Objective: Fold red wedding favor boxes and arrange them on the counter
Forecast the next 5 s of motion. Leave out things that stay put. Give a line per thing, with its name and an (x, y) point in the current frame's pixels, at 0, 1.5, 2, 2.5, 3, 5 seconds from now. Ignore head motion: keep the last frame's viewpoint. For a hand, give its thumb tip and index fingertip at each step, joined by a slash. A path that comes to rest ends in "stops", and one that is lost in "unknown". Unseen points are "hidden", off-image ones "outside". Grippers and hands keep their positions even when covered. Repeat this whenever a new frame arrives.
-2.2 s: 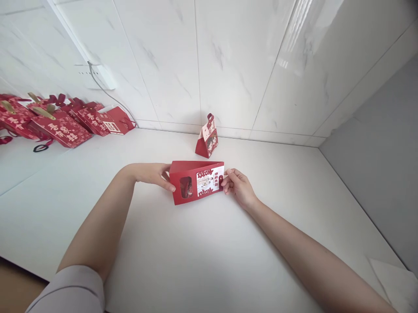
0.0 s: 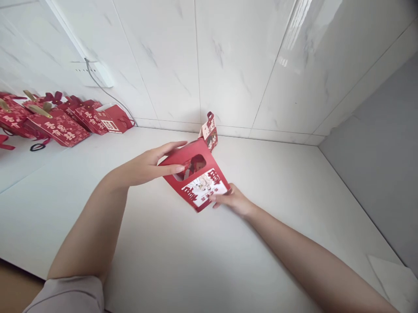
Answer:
red favor box with clear window and white label: (197, 175) (217, 161) (217, 163) (216, 167) (216, 165) (211, 169)
left hand: (185, 167)/(187, 142) (204, 165)/(209, 158) (205, 169)/(210, 158) (205, 170)/(212, 160) (203, 166)/(212, 160) (205, 171)/(215, 159)
right hand: (212, 196)/(207, 190) (228, 171)/(226, 158) (229, 174)/(224, 161) (226, 180)/(224, 164) (226, 178)/(223, 161) unknown

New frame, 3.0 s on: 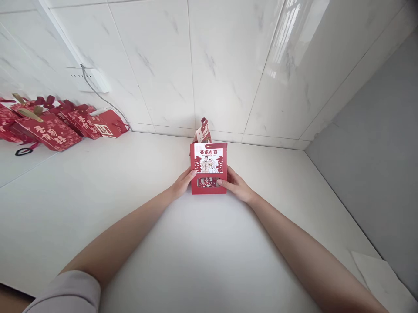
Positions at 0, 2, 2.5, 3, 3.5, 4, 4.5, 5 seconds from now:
red favor box with clear window and white label: (209, 169) (205, 172) (204, 174) (205, 174) (205, 175) (204, 175) (200, 167) (196, 166)
left hand: (197, 170)/(206, 164) (198, 175)/(208, 163) (199, 177)/(207, 162) (199, 178)/(208, 163) (198, 178)/(204, 161) (198, 178)/(204, 161) (186, 169)/(200, 160) (180, 165)/(203, 165)

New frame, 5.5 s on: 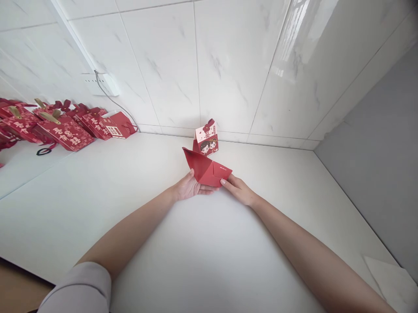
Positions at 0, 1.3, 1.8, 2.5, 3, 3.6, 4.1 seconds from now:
red favor box with clear window and white label: (206, 170) (207, 156) (214, 167) stops
left hand: (193, 168)/(216, 173) (190, 163)/(200, 159) (201, 169)/(204, 160) stops
right hand: (222, 181)/(215, 172) (227, 181)/(215, 179) (225, 176)/(226, 159) (224, 176)/(222, 164) (222, 178)/(222, 164) unknown

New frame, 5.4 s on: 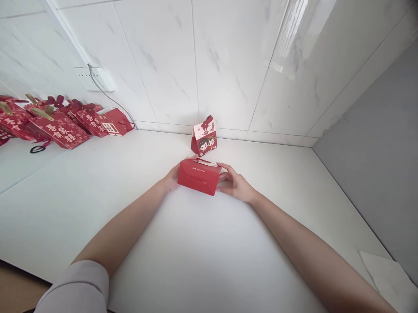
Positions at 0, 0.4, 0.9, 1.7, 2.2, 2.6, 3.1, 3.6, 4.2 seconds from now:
red favor box with clear window and white label: (199, 176) (204, 166) (204, 172) (209, 167) (208, 169) (209, 169) (210, 169) (212, 165) (211, 165)
left hand: (191, 158)/(201, 155) (190, 165)/(200, 165) (191, 163)/(201, 159) (188, 161)/(203, 160) (208, 186)/(196, 152) (209, 189)/(201, 153) (206, 187)/(208, 161) (196, 169)/(195, 150) (195, 172)/(202, 161)
right hand: (218, 190)/(217, 163) (220, 181)/(217, 166) (220, 181)/(219, 164) (228, 174)/(228, 158) (220, 180)/(226, 179) (219, 181)/(222, 187) (220, 183)/(222, 187) (227, 169)/(229, 171) (226, 169)/(221, 173)

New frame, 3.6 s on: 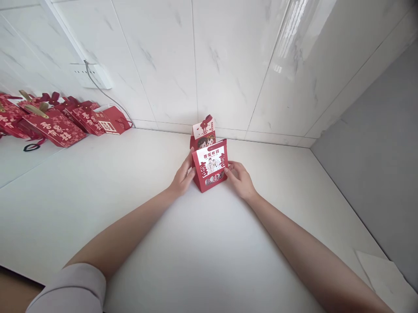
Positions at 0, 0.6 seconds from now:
left hand: (195, 169)/(194, 150) (194, 172)/(201, 161)
right hand: (226, 169)/(228, 172) (225, 169)/(220, 173)

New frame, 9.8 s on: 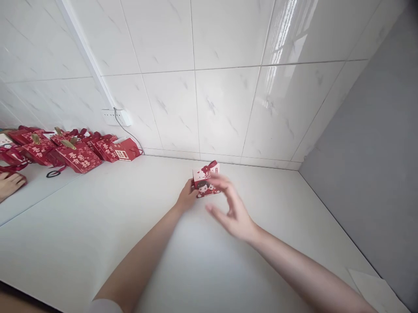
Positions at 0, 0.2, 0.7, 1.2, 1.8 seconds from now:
red favor box with cartoon couple and ribbon bow: (206, 180) (210, 185) (215, 186) (214, 188) (215, 190)
left hand: (200, 188)/(199, 179) (203, 196)/(202, 184) (205, 192)/(204, 180) (166, 170)/(150, 166) (208, 203)/(208, 184)
right hand: (214, 216)/(208, 194) (218, 193)/(235, 175) (223, 191)/(223, 183) (221, 194)/(222, 189) (220, 196)/(223, 186)

